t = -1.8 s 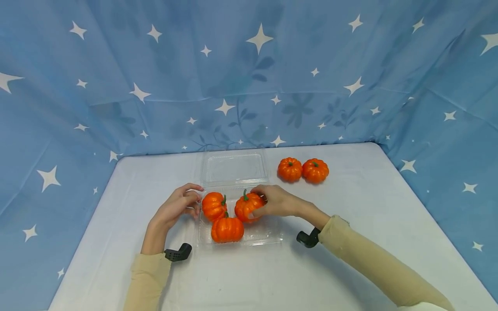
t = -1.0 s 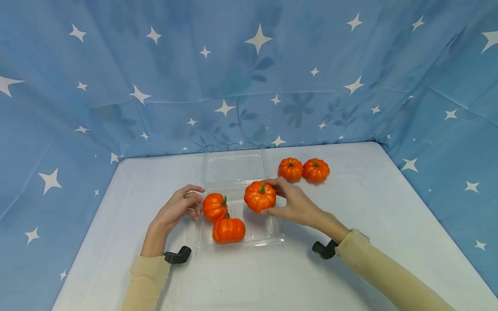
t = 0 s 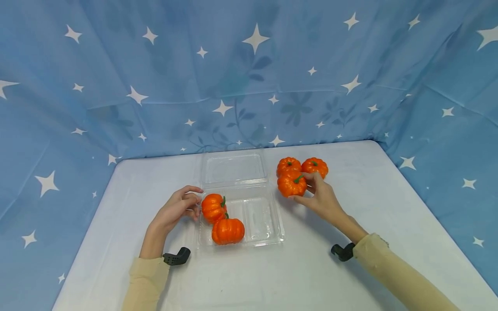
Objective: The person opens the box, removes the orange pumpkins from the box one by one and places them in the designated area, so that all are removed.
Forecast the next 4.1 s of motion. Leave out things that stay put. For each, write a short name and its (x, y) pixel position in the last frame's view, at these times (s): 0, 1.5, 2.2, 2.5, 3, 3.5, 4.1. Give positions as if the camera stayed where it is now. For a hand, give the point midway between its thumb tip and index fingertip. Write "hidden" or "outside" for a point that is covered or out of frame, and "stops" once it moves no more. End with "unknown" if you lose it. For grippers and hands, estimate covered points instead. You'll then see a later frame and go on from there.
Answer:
right hand: (302, 188) (305, 188) (304, 183) (298, 183) (283, 187) (263, 202) (242, 220)

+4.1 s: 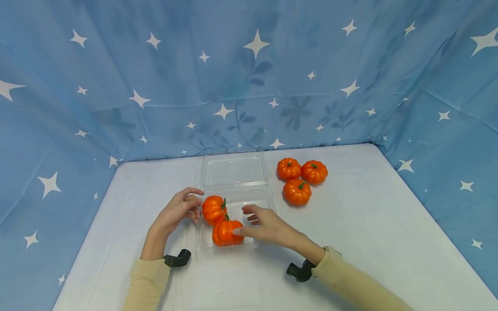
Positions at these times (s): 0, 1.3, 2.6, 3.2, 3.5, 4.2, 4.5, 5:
small orange pumpkin: (228, 233) (230, 233) (244, 226) (272, 215) (285, 209) (315, 198) (322, 195) (327, 193)
right hand: (243, 222) (233, 233) (249, 226) (278, 217) (292, 213) (323, 202) (331, 199) (335, 196)

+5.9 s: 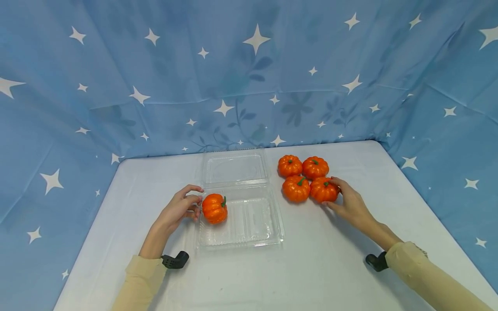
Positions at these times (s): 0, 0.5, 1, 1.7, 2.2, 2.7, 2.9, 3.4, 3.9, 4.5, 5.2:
right hand: (332, 193) (330, 193) (326, 190) (299, 190) (277, 191) (255, 192) (249, 193) (236, 199) (227, 208) (223, 212) (216, 208)

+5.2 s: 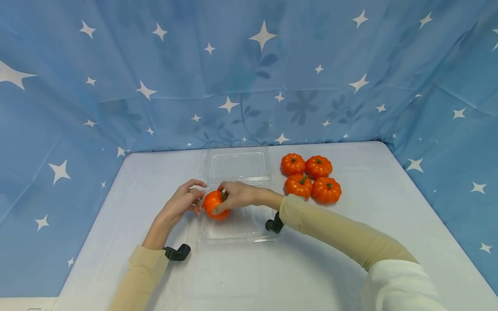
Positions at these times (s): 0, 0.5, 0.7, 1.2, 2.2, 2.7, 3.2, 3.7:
small orange pumpkin: (217, 206) (226, 205) (231, 202) (252, 196) (295, 198) (307, 206) (311, 209) (312, 210)
right hand: (218, 204) (226, 203) (232, 200) (254, 194) (298, 198) (311, 204) (314, 208) (314, 210)

